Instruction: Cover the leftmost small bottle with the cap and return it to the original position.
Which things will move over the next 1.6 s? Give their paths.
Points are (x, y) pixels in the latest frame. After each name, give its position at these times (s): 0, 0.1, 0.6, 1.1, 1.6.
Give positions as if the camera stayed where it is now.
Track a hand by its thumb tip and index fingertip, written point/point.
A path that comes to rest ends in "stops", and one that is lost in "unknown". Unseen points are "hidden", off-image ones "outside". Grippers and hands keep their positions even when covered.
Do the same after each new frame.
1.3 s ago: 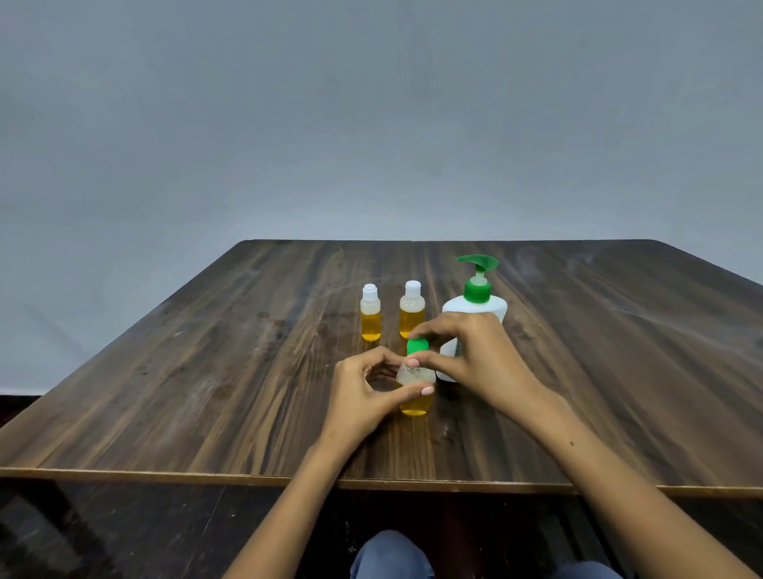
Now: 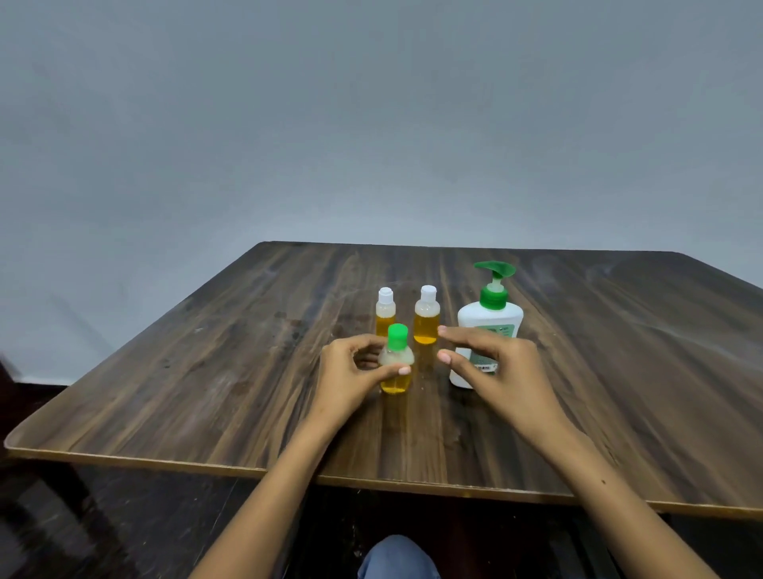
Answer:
small bottle of amber liquid with green cap: (396, 362) (372, 346) (348, 315) stops
left hand: (408, 369)/(399, 342) (385, 354)/(373, 329) (354, 323)/(345, 305) (362, 357)/(346, 331) (374, 366)/(368, 343)
right hand: (441, 354)/(439, 329) (441, 359)/(437, 337) (431, 378)/(424, 365) (482, 354)/(530, 314) (452, 329)/(517, 293)

